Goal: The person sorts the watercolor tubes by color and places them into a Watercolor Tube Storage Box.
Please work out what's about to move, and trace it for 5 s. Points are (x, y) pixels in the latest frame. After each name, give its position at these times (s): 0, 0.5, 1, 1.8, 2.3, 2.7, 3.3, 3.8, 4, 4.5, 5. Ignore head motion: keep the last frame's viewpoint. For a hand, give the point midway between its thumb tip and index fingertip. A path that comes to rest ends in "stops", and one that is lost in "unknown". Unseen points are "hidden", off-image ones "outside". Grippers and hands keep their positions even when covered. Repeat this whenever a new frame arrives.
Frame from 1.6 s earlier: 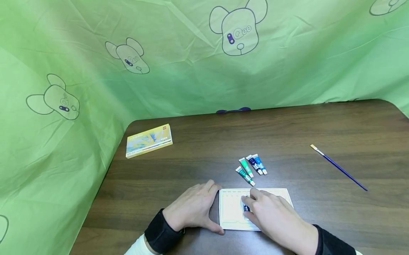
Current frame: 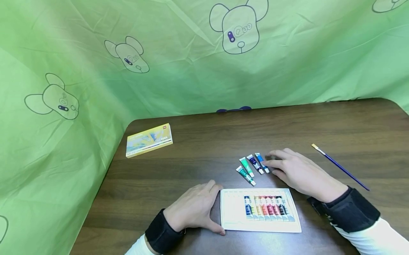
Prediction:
light blue watercolor tube: (262, 162) (265, 163) (270, 164) (280, 166) (281, 166) (282, 165) (282, 166) (282, 167) (281, 169) (274, 173) (258, 191)
right hand: (272, 169) (274, 169) (277, 169) (285, 168) (285, 168) (285, 168) (285, 169) (286, 170) (285, 171) (280, 177) (262, 195)

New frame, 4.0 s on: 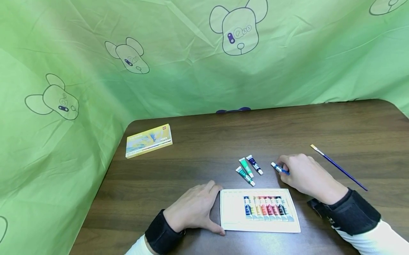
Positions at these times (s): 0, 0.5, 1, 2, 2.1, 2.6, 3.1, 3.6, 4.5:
light blue watercolor tube: (281, 169) (274, 174) (258, 191) (243, 208) stops
right hand: (285, 171) (279, 177) (261, 195) (245, 211) (246, 211) (245, 210) (244, 211) (243, 211) (252, 188)

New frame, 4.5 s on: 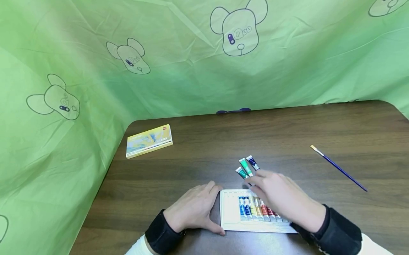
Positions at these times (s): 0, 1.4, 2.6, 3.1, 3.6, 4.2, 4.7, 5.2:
dark purple watercolor tube: (254, 164) (260, 163) (265, 167) (266, 166) (266, 164) (248, 184) (239, 202) (237, 206)
right hand: (252, 188) (267, 166) (269, 168) (271, 168) (271, 166) (253, 187) (240, 203) (239, 204)

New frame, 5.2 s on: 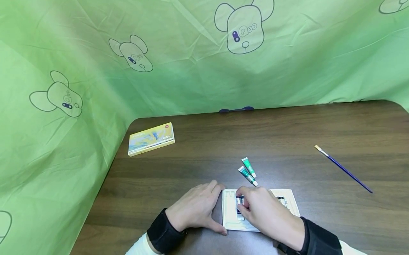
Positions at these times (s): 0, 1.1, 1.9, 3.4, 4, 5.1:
light green watercolor tube: (249, 167) (249, 167) (249, 167) (261, 159) (270, 162) (270, 164)
right hand: (241, 204) (244, 207) (246, 197) (268, 166) (270, 167) (274, 166)

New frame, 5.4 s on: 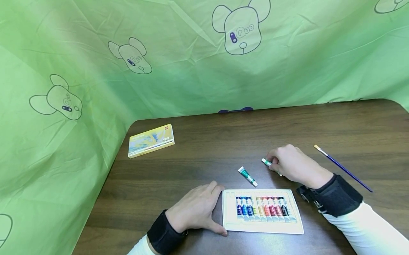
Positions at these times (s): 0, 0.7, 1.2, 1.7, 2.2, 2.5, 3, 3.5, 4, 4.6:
light green watercolor tube: (271, 166) (269, 166) (248, 182) (234, 204) (229, 208) (229, 208) (229, 207) (227, 205) (233, 204) (234, 206)
right hand: (273, 167) (273, 166) (251, 184) (237, 204) (234, 208) (236, 209) (234, 209) (237, 212) (241, 209) (237, 204)

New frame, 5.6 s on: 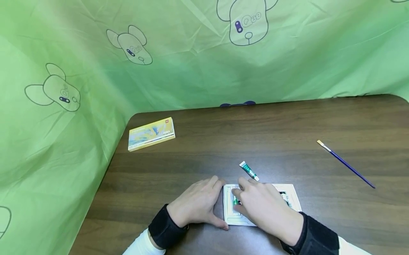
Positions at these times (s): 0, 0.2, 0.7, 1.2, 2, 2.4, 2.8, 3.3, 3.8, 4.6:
dark green watercolor tube: (249, 171) (249, 171) (250, 172) (252, 174) (249, 173) (237, 190) (231, 203) stops
right hand: (241, 203) (241, 202) (254, 172) (253, 177) (253, 176) (239, 191) (233, 199) (234, 202) stops

